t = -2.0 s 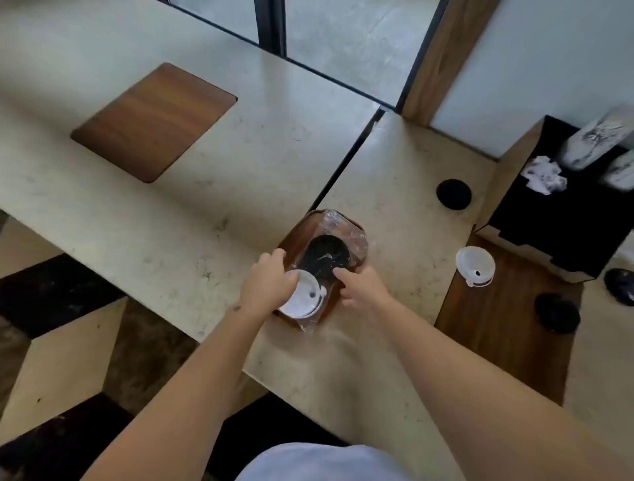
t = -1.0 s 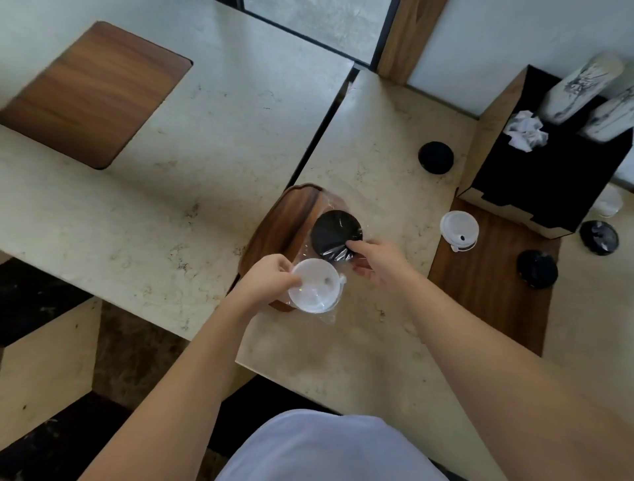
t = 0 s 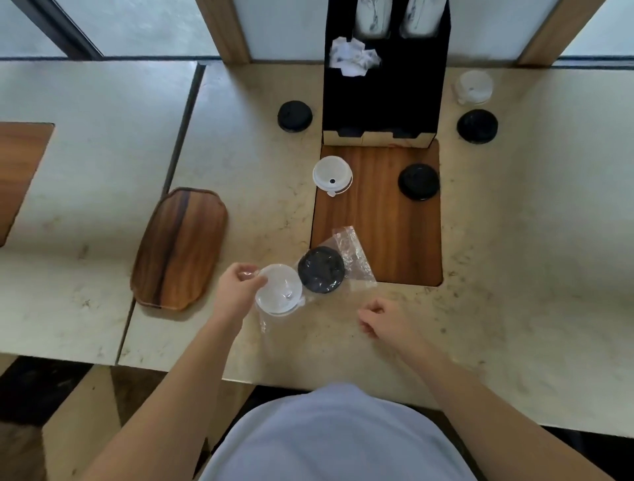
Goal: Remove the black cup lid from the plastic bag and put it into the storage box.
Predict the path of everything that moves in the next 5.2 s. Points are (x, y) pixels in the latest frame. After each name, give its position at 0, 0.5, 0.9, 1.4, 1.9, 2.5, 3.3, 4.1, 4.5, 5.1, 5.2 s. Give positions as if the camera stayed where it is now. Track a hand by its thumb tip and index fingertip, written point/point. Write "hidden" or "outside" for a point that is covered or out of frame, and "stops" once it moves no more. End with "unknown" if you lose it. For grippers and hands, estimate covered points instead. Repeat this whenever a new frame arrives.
clear plastic bag: (315, 275) (330, 258) (312, 271) (313, 276) (311, 276) (321, 277) (335, 273) (332, 272) (332, 276) stops
white cup lid stack: (278, 290) (257, 278) (273, 280) (273, 280) (273, 280) (273, 280) (273, 280) (278, 274) stops
left hand: (265, 279)/(259, 272) (314, 273)/(305, 245) (336, 287)/(333, 264) (339, 299)/(339, 274) (331, 288)/(332, 262) (332, 289)/(333, 264) (330, 290)/(333, 266) (320, 294)/(297, 247) (320, 294)/(306, 255) (323, 303)/(305, 254) (323, 303)/(305, 255)
right hand: (359, 315)/(362, 318) (344, 285)/(352, 275) (345, 289)/(355, 273) (351, 281)/(362, 284) (342, 243)/(351, 256) (373, 245)/(377, 257) (396, 282)/(394, 291) (383, 273)/(377, 267) (355, 269)/(356, 270) (338, 278)/(349, 276) (336, 276)/(348, 277)

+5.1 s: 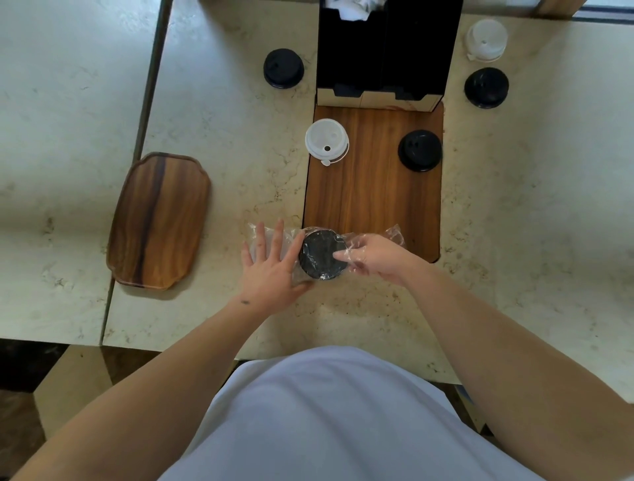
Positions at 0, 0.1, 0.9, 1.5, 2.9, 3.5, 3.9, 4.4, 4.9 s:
clear plastic bag: (322, 252) (322, 252) (326, 221) (312, 197) (320, 182) (318, 197) (314, 191) stops
black cup lid stack: (323, 254) (322, 254) (384, 201) (373, 134) (344, 104) (348, 63) (347, 65) (346, 72) (348, 72)
white cup lid stack: (271, 253) (271, 253) (273, 239) (264, 219) hidden (256, 226) stops
left hand: (318, 280)/(298, 229) (317, 279)/(298, 229) (310, 250)/(293, 212) (306, 219)/(269, 178) (327, 123)/(324, 100) (286, 202)/(284, 195) (290, 195)/(287, 183) stops
right hand: (334, 255)/(345, 252) (332, 253)/(344, 253) (394, 198)/(395, 209) (384, 137)/(375, 149) (330, 132)/(343, 84) (337, 88)/(361, 37) (329, 88)/(358, 49) (327, 91)/(357, 58) (339, 73)/(366, 57)

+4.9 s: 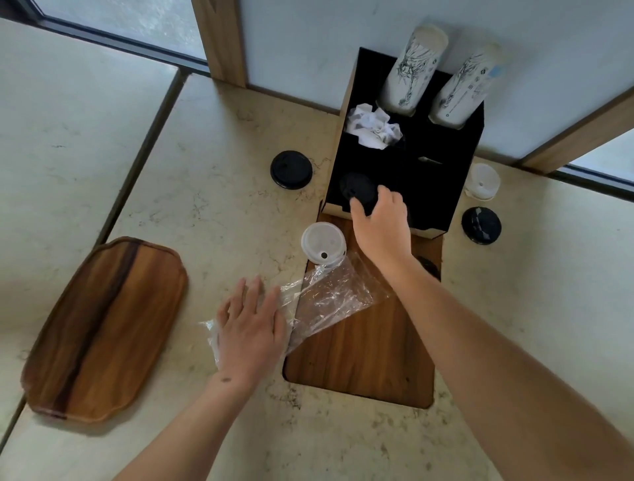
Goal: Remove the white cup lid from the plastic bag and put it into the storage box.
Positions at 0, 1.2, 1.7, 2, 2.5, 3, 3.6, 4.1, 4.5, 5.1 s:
clear plastic bag: (305, 305) (323, 371) (333, 385) (342, 385) (363, 407) (367, 412) (348, 384) (303, 340) (301, 362) (271, 356)
white cup lid stack: (235, 338) (282, 361) (299, 368) (308, 360) (320, 393) (333, 395) (340, 403) (371, 385) (374, 384) (336, 380)
left hand: (279, 309)/(275, 291) (248, 377)/(249, 380) (261, 382)/(248, 402) (271, 369)/(270, 358) (273, 386)/(248, 396) (288, 389)/(272, 403) (262, 360)/(260, 368) (205, 363)/(207, 367) (214, 379)/(196, 353) (282, 358)/(274, 313)
right hand: (354, 200)/(381, 186) (358, 392)/(345, 390) (352, 425)/(334, 401) (352, 408)/(335, 393) (375, 463)/(360, 434) (368, 430)/(346, 406) (361, 421)/(349, 402) (390, 392)/(383, 393) (392, 369)/(392, 392) (352, 358)/(345, 356)

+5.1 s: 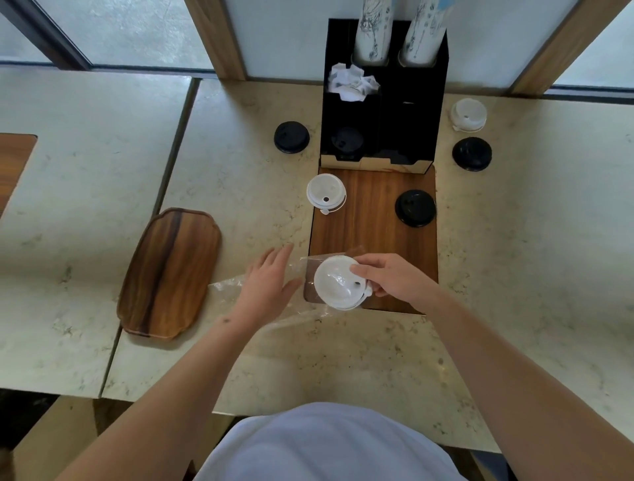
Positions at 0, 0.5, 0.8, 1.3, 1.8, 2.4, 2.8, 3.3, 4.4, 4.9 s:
clear plastic bag: (295, 290) (273, 307) (253, 284) (252, 267) stops
white cup lid stack: (341, 283) (346, 258) (351, 258) (336, 274) (340, 280) (261, 338) (292, 318) (302, 336) (289, 321) (259, 312)
left hand: (298, 277)/(288, 244) (269, 270)/(271, 273) (241, 252)/(244, 249) (273, 283)/(266, 255) (247, 295)/(246, 272) (215, 329)/(206, 343) (231, 352)/(221, 374) (220, 351)/(222, 359) (227, 322)/(232, 305) (247, 316)/(237, 288)
right hand: (352, 264)/(346, 264) (360, 244)/(357, 249) (365, 253)/(362, 259) (352, 265)/(346, 274) (355, 272)/(351, 282) (267, 321)/(256, 322) (294, 318)/(295, 315) (287, 335)/(272, 346) (295, 315)/(292, 314) (272, 304)/(263, 302)

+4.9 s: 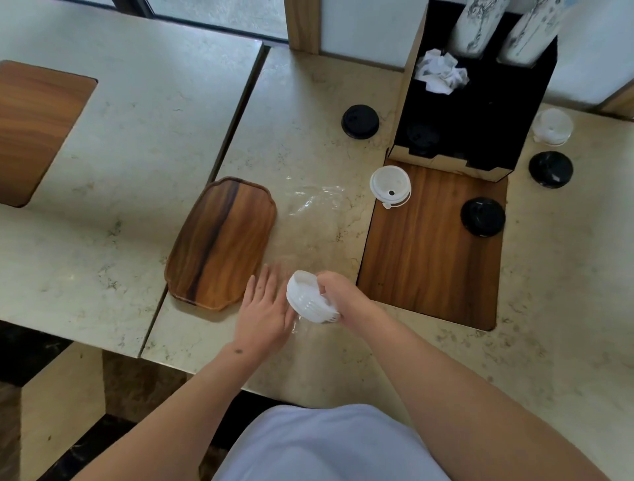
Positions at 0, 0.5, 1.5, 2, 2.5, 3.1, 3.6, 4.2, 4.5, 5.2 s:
white cup lid stack: (311, 298) (328, 287) (447, 248) (458, 221) (471, 175) (486, 142) (477, 150) (475, 159) (476, 146) (476, 146)
left hand: (296, 300)/(287, 269) (296, 283)/(289, 269) (430, 216)/(417, 221) (469, 206)/(449, 205) (465, 152)/(467, 149) (480, 91)/(483, 121) (490, 98)/(486, 126) (499, 96)/(478, 126) (470, 81)/(487, 74) (373, 183)/(357, 179)
right hand: (328, 292)/(315, 288) (346, 283)/(340, 286) (480, 223)/(463, 229) (471, 219)/(490, 195) (505, 172)/(504, 168) (531, 126)/(507, 137) (522, 119)/(500, 150) (520, 106)/(501, 135) (532, 114)/(508, 125) (408, 181)/(398, 180)

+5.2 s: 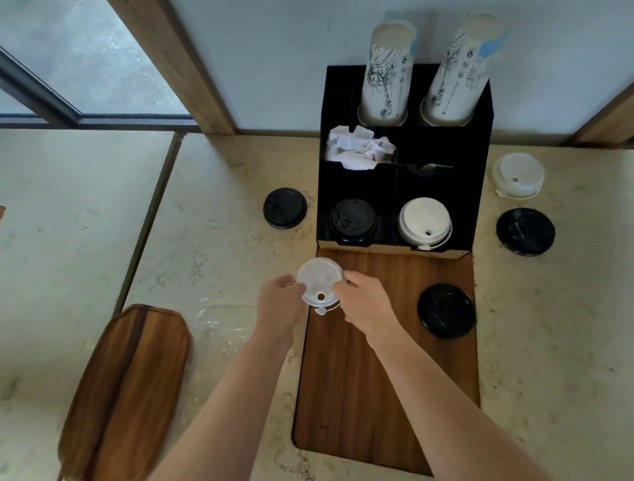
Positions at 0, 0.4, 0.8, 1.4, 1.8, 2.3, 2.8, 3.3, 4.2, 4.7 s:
white cup lid: (320, 283) (335, 274) (337, 274) (378, 280) (430, 254) (437, 229) (413, 326) (421, 330) (436, 336) (439, 232)
white cup lid: (518, 176) (518, 176) (518, 176) (518, 176) (518, 176) (511, 170) (443, 300) (389, 390) (435, 298) (438, 210)
left hand: (302, 288)/(289, 278) (326, 289)/(321, 287) (325, 275)/(324, 283) (359, 248)/(385, 256) (409, 218)/(442, 222) (426, 195)/(455, 205) (393, 256)/(431, 256) (343, 341)/(423, 352) (412, 275)/(418, 268) (417, 212)/(428, 214)
right hand: (341, 285)/(334, 278) (355, 287)/(348, 277) (363, 275)/(362, 276) (397, 268)/(389, 270) (506, 197)/(516, 194) (488, 177)/(535, 154) (423, 342)/(463, 245) (348, 441)/(410, 334) (479, 310)/(478, 293) (483, 233)/(456, 220)

